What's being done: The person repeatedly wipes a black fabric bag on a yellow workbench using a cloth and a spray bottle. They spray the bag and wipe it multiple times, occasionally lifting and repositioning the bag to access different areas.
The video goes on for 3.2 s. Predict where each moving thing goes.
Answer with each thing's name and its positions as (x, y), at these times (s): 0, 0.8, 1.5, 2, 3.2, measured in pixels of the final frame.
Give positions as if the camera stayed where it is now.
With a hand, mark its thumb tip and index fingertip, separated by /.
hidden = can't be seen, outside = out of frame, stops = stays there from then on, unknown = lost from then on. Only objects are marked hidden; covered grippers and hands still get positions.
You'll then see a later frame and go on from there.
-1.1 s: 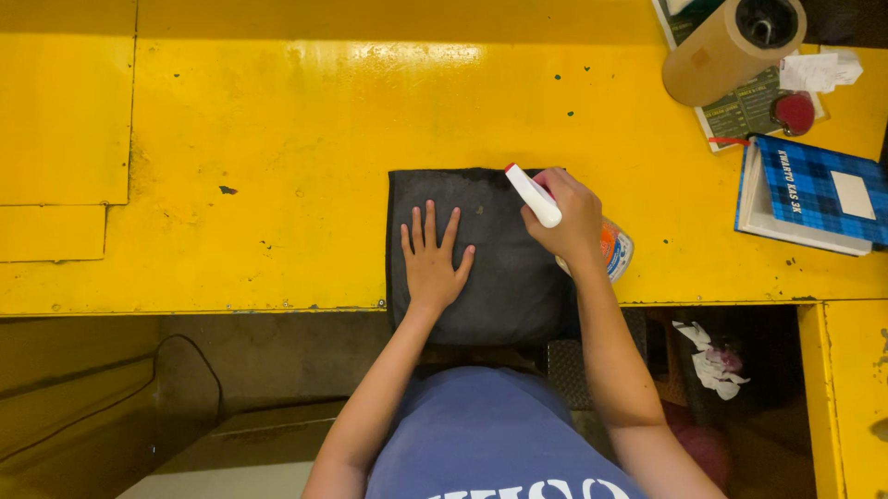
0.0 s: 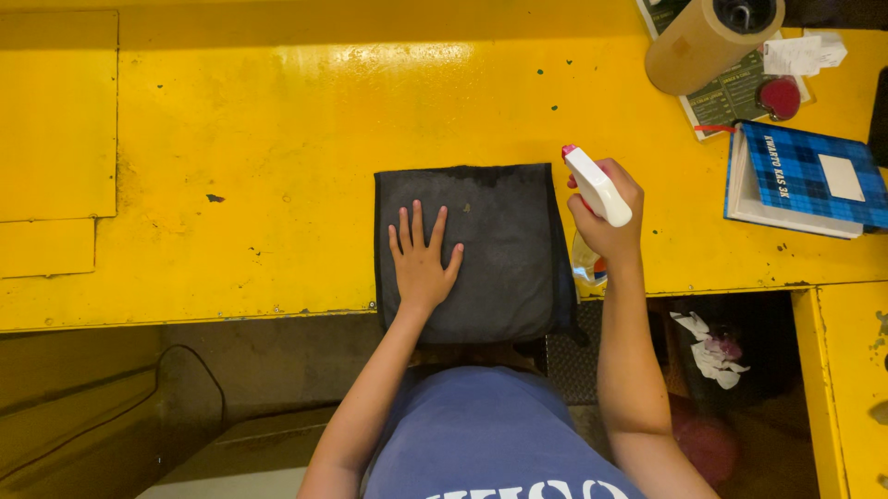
clear spray bottle with white and red trigger: (592, 222) (670, 225) (681, 219) stops
left hand: (459, 245)/(443, 208) (457, 245)/(440, 208) (458, 243)/(442, 208) (370, 289)/(364, 288) (383, 204)/(371, 208)
right hand: (575, 193)/(576, 170) (680, 199)/(727, 171) (695, 187)/(741, 169) (565, 286)/(577, 285) (547, 186)/(559, 187)

